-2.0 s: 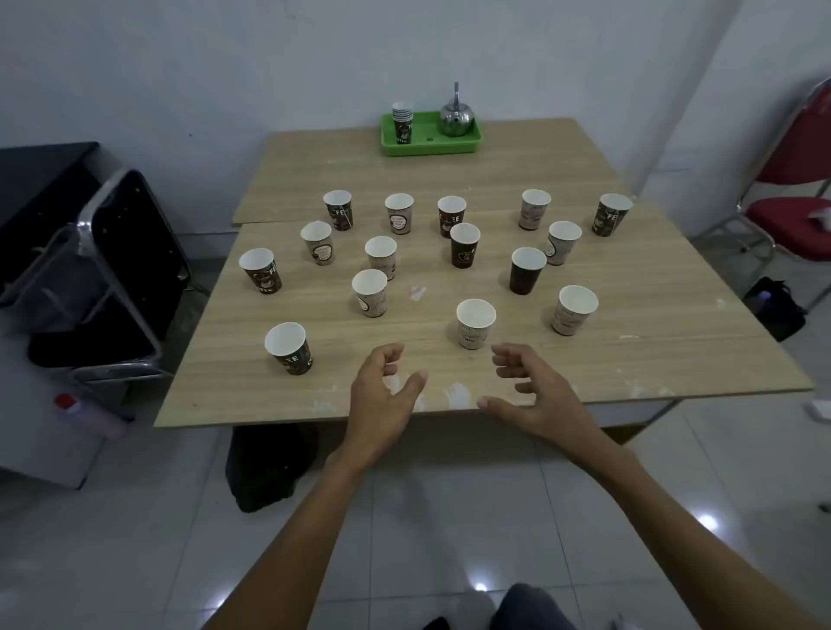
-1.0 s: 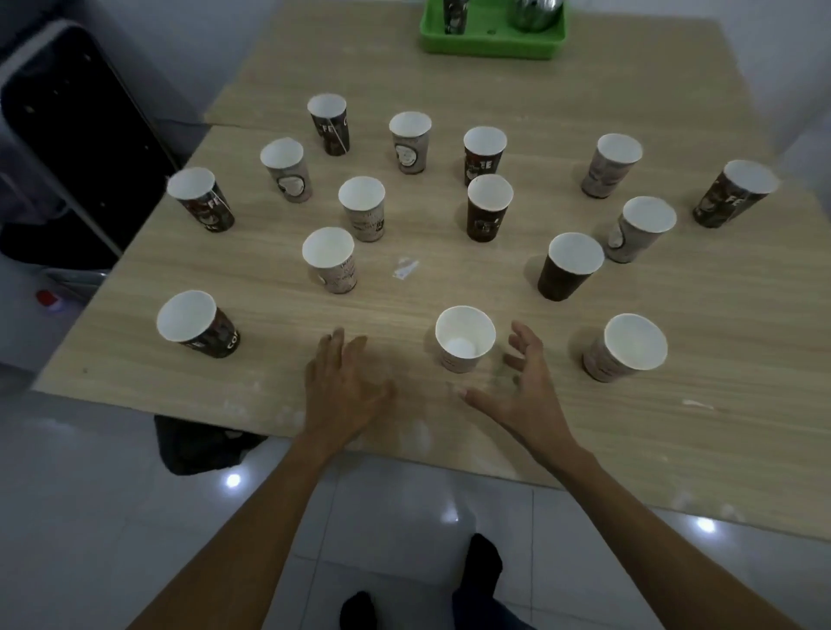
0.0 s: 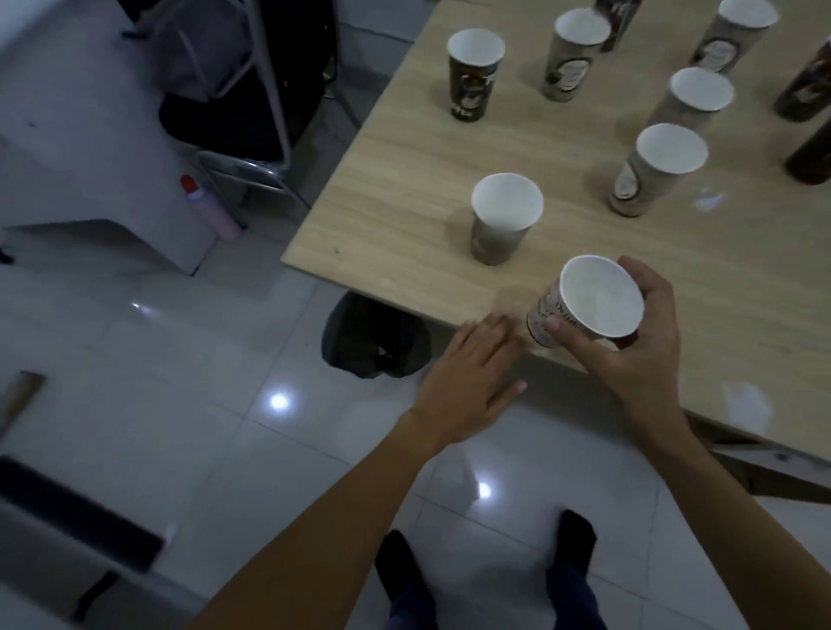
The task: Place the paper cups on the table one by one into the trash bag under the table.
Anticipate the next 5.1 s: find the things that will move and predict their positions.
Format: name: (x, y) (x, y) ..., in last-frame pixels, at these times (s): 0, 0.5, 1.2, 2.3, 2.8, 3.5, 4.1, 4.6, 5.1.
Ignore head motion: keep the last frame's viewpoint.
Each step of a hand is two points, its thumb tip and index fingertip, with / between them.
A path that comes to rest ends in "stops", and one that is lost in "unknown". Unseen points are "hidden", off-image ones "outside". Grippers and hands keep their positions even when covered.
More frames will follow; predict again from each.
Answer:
light patterned paper cup: (587, 303) (422, 361) (398, 362) (354, 363) stops
dark coffee-print paper cup: (504, 217) (504, 217) (504, 217) (504, 217) (504, 217) (504, 217) (441, 242) (364, 347) (385, 350)
black plastic trash bag: (377, 338) (377, 338) (373, 329) (354, 352) (366, 356) (420, 363) (420, 363) (420, 363) (388, 312)
left hand: (520, 378)/(520, 334) (363, 353)/(331, 338) (321, 354)/(320, 340) (299, 378)/(296, 377) (323, 370)/(290, 360) (525, 251)/(453, 188) (477, 262)/(420, 217) (398, 358)/(347, 323) (412, 362)/(375, 334)
right hand: (548, 328)/(611, 265) (395, 394)/(423, 321) (374, 379)/(402, 334) (359, 415)/(372, 407) (379, 392)/(384, 372) (498, 365)/(512, 314) (475, 385)/(497, 323) (428, 422)/(417, 396) (397, 380)/(405, 355)

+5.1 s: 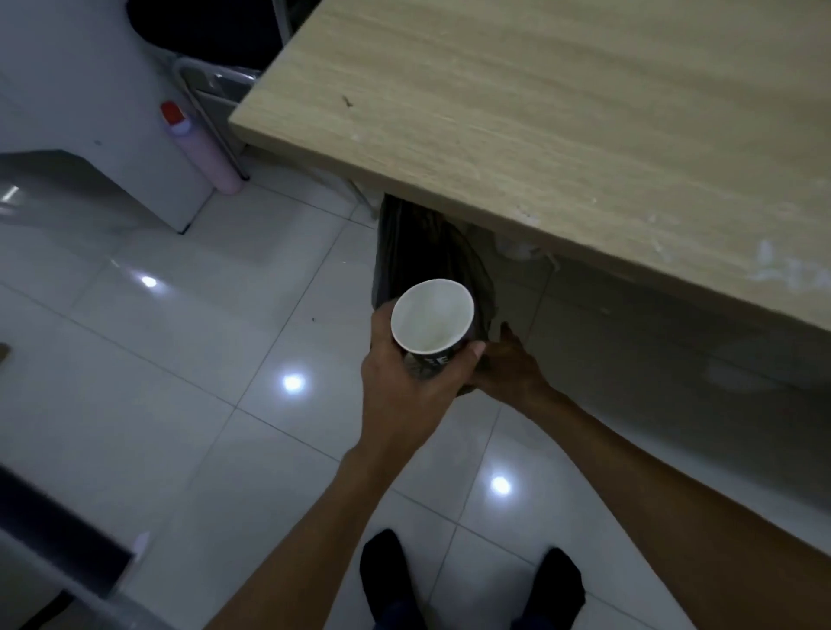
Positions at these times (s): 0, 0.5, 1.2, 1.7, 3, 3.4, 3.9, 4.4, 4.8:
dark coffee-print paper cup: (432, 325) (427, 318) (477, 358) hidden hidden hidden hidden hidden hidden
dark cappuccino-print paper cup: outside outside outside outside outside outside outside (559, 187) (422, 368)
black plastic trash bag: (432, 266) (416, 325) (434, 346) (431, 267) (431, 267) (431, 267) (431, 267) (431, 267) (408, 280)
left hand: (479, 350)/(416, 296) (465, 326)/(411, 304) (428, 411)/(398, 397) (538, 232)/(485, 243) outside outside (571, 120)/(496, 78) (385, 326)/(351, 296) (377, 328)/(310, 296)
right hand: (440, 375)/(449, 337) (487, 391)/(484, 367) (513, 411)/(513, 375) (552, 441)/(548, 380) outside outside outside (449, 310)/(501, 165) (366, 432)/(423, 313)

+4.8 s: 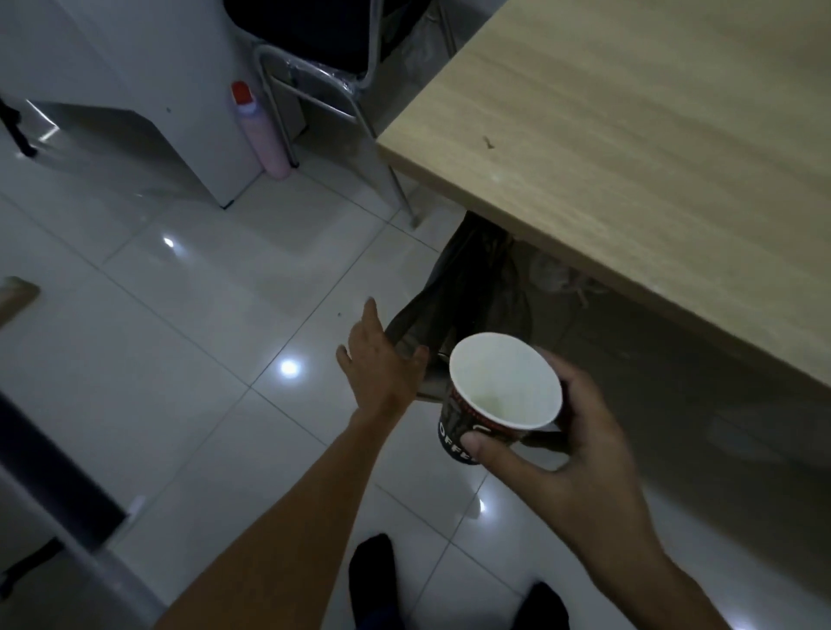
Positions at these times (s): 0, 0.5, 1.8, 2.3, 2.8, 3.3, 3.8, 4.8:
dark cappuccino-print paper cup: (496, 396) (460, 356) hidden hidden hidden hidden hidden hidden
light paper cup with round label: outside outside outside outside outside outside (817, 232) (554, 374)
black plastic trash bag: (467, 301) (463, 303) (695, 377) (695, 377) (695, 377) (695, 377) (695, 377) (506, 316)
left hand: (428, 342)/(367, 299) (381, 359)/(391, 355) (652, 431)/(646, 398) outside outside outside outside/(827, 172) (601, 425)/(556, 348)
right hand: (457, 453)/(517, 348) (438, 365)/(480, 329) outside outside outside outside outside (501, 434)/(501, 398)

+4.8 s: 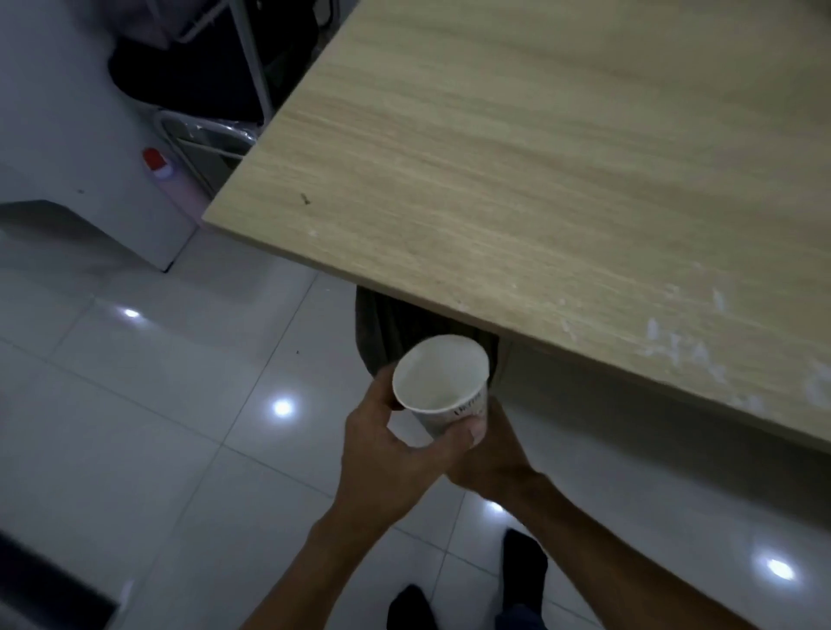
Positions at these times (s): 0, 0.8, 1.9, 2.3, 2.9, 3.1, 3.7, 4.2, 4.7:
light paper cup with round label: (443, 384) (373, 346) (380, 332) (393, 353) hidden hidden hidden hidden hidden
black plastic trash bag: (415, 331) (374, 384) (382, 376) (371, 377) hidden hidden hidden hidden hidden
left hand: (477, 428)/(436, 362) (400, 355)/(351, 342) (404, 339)/(353, 320) (362, 450)/(333, 390) (434, 438)/(400, 416) (611, 363)/(567, 348) outside/(790, 91) outside/(785, 82) (829, 162)/(687, 104)
right hand: (434, 444)/(427, 410) (447, 520)/(447, 472) (438, 440)/(444, 412) (463, 442)/(469, 412) (480, 499)/(486, 442) (619, 508)/(642, 482) outside outside outside

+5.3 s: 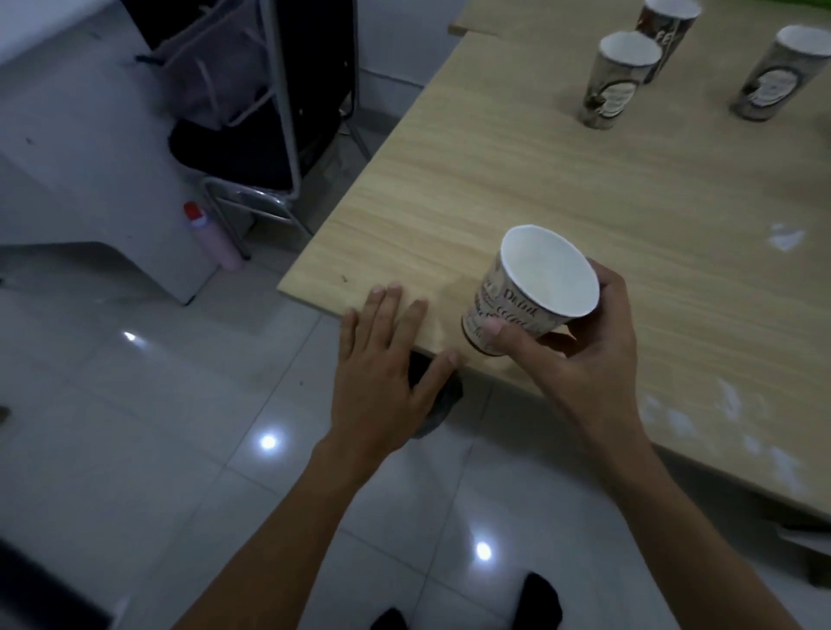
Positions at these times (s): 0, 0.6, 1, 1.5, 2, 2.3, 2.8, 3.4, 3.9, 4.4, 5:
light text-print paper cup: (528, 290) (406, 444) (428, 408) (403, 386) hidden hidden hidden hidden hidden hidden hidden
black paper cup: outside outside outside outside outside outside outside outside outside outside (616, 286)
black plastic trash bag: (436, 394) (436, 394) (380, 369) (365, 381) (365, 395) (376, 396) (413, 384) stops
left hand: (451, 347)/(418, 302) (404, 408)/(377, 395) (393, 386)/(391, 390) (369, 420)/(373, 425) (351, 433)/(354, 441) (356, 435)/(354, 443) (478, 408)/(474, 427) outside/(810, 219) outside outside (694, 311)/(620, 246)
right hand: (488, 329)/(556, 258) (384, 491)/(411, 414) (405, 437)/(434, 382) (381, 400)/(415, 365) (395, 420)/(403, 401) (409, 436)/(420, 411) (597, 412)/(604, 377) outside outside outside (653, 377)/(666, 351)

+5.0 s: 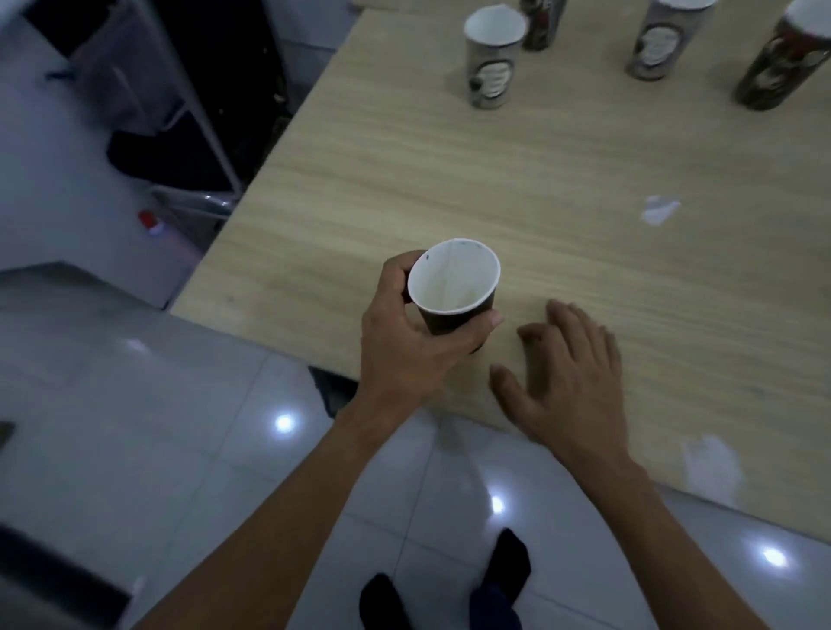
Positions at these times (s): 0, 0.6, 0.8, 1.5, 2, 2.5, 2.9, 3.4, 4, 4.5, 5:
black paper cup: (453, 290) (261, 413) (283, 425) (334, 368) (335, 379) (346, 425) hidden hidden hidden hidden hidden
light paper cup with round label: (493, 56) (493, 56) (493, 56) (493, 56) (493, 56) (493, 56) (493, 56) (493, 56) (493, 56) (474, 86) (371, 294)
black plastic trash bag: (334, 390) (334, 390) (334, 390) (338, 386) (336, 407) (336, 408) (280, 419) stops
left hand: (499, 315)/(438, 258) (276, 435)/(229, 404) (298, 439)/(262, 411) (355, 375)/(318, 361) (363, 384)/(314, 375) (335, 425)/(294, 394) (307, 390)/(284, 371) (430, 235)/(396, 196) (459, 165)/(412, 133) (439, 175)/(404, 151) (343, 331)/(329, 294)
right hand: (500, 369)/(527, 339) (350, 467)/(347, 453) (348, 430)/(344, 415) (385, 433)/(384, 421) (399, 447)/(406, 427) (398, 448)/(408, 428) (365, 467)/(364, 449) (425, 279)/(444, 252) (460, 80)/(536, 35) (440, 108)/(485, 69) (319, 339)/(378, 259)

